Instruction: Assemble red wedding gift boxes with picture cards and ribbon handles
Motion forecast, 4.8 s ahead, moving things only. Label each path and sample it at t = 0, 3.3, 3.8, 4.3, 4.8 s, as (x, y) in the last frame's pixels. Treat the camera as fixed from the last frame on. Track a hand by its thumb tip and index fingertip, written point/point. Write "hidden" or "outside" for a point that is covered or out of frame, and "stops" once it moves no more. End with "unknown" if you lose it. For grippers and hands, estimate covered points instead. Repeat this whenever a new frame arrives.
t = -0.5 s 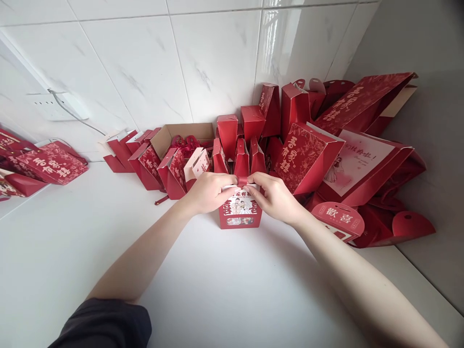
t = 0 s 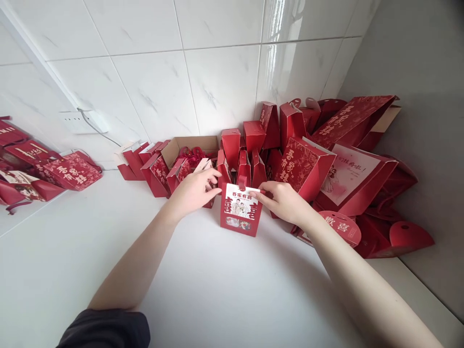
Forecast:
red gift box with window and picture card: (241, 210) (23, 200) (23, 200) hidden hidden
red and cream gift box with cartoon couple: (127, 165) (120, 167) (109, 176) (153, 187) (234, 209)
left hand: (224, 189)/(224, 180) (126, 169)/(116, 174) (120, 185)/(108, 194) unknown
right hand: (251, 194)/(255, 200) (227, 240)/(220, 246) (232, 241)/(226, 246) (236, 193)/(239, 206) (238, 177)/(239, 216)

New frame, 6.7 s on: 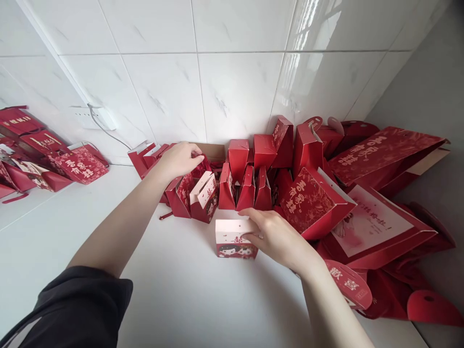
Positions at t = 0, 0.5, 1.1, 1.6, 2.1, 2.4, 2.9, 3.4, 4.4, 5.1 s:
tan handle strap: hidden hidden hidden hidden hidden hidden (208, 157) (209, 157) (217, 153) (223, 217)
left hand: (204, 159)/(203, 158) (214, 166)/(217, 168) (219, 173)/(218, 172) (216, 165)/(214, 166) unknown
right hand: (252, 234)/(240, 218) (249, 234)/(239, 225) (248, 232)/(238, 221) (248, 234)/(239, 224) (247, 234)/(239, 226) (247, 234)/(239, 227) (246, 234)/(239, 227) (245, 235)/(239, 230) (258, 209)/(254, 192) (253, 226)/(252, 226)

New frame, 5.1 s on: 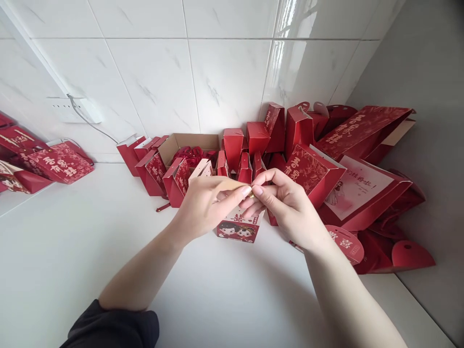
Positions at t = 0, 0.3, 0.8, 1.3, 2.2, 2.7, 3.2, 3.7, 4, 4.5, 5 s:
tan handle strap: (227, 185) (214, 186) (217, 201) (219, 214) (229, 216) (251, 221) (279, 216) (268, 206) (262, 200) (252, 190) hidden
left hand: (249, 191)/(250, 204) (245, 187)/(243, 207) (239, 185)/(246, 197) (243, 186)/(251, 182) (246, 191)/(253, 182) (241, 189)/(253, 183) (240, 195)/(246, 196) (240, 194)/(249, 193) (240, 192)/(253, 189) (247, 187)/(255, 184) (248, 193)/(254, 195)
right hand: (257, 187)/(255, 190) (250, 191)/(250, 192) (249, 192)/(246, 192) (253, 190)/(250, 187) (257, 190)/(254, 191) (255, 190)/(251, 190) (257, 188)/(246, 205) (247, 197)/(240, 200) (251, 198)/(243, 197) (256, 195)/(253, 207) (258, 192)/(253, 197)

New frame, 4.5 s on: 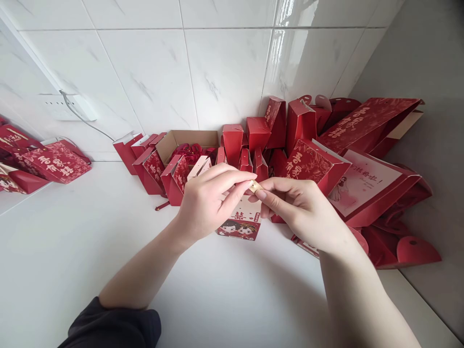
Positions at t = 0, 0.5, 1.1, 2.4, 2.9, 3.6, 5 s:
tan handle strap: (253, 187) hidden hidden (271, 212) (272, 218) (266, 214) (267, 212)
left hand: (248, 183)/(256, 180) (249, 190)/(255, 192) (250, 191)/(251, 193) (257, 201)/(252, 190) (253, 196)/(258, 194) (259, 195)/(261, 198) (250, 195)/(239, 203)
right hand: (257, 191)/(254, 204) (259, 188)/(254, 194) (260, 190)/(254, 193) (261, 193)/(259, 195) stops

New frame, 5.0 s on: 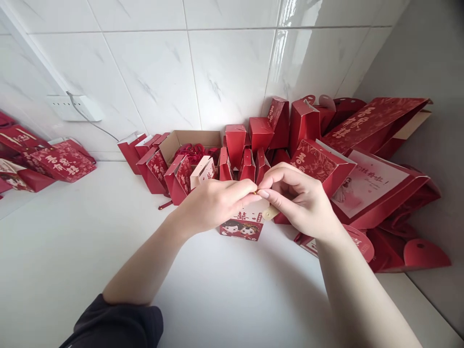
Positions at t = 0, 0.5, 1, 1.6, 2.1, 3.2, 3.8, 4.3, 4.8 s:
red and cream gift box with cartoon couple: (243, 221) (243, 221) (243, 221) (244, 217) (249, 214) (242, 223) (268, 211) (268, 213) (243, 204)
left hand: (254, 195)/(242, 202) (250, 193)/(243, 202) (251, 195)/(241, 202) (233, 221)/(219, 232) (228, 244)/(224, 242) (241, 206)/(245, 202) (227, 192)/(233, 194) unknown
right hand: (262, 192)/(263, 195) (257, 190)/(257, 191) (264, 184)/(262, 196) (262, 191)/(264, 196) (263, 205)/(269, 205) (266, 205)/(264, 205) (294, 190)/(292, 196) (294, 189)/(292, 195) (260, 184)/(255, 187)

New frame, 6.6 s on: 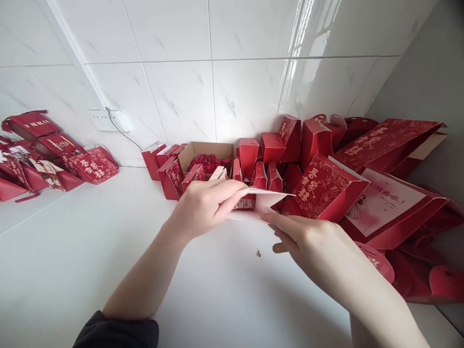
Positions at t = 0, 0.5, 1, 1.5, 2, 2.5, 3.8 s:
red and cream gift box with cartoon couple: (250, 202) (249, 221) (252, 219) (253, 216) (253, 216) stops
tan handle strap: (280, 247) (272, 230) (276, 241) (279, 250) (280, 251) (265, 244) (264, 226)
left hand: (240, 189)/(243, 194) (245, 212)/(242, 205) (253, 226)/(253, 212) (252, 224)/(253, 211) (252, 184)/(257, 194) (255, 196)/(258, 201) (252, 206)/(254, 206)
right hand: (285, 229)/(265, 221) (269, 212)/(259, 206) (259, 213)/(259, 208) (259, 219)/(258, 213) (259, 222)/(258, 213) (258, 221)/(261, 211) (269, 214)/(261, 213)

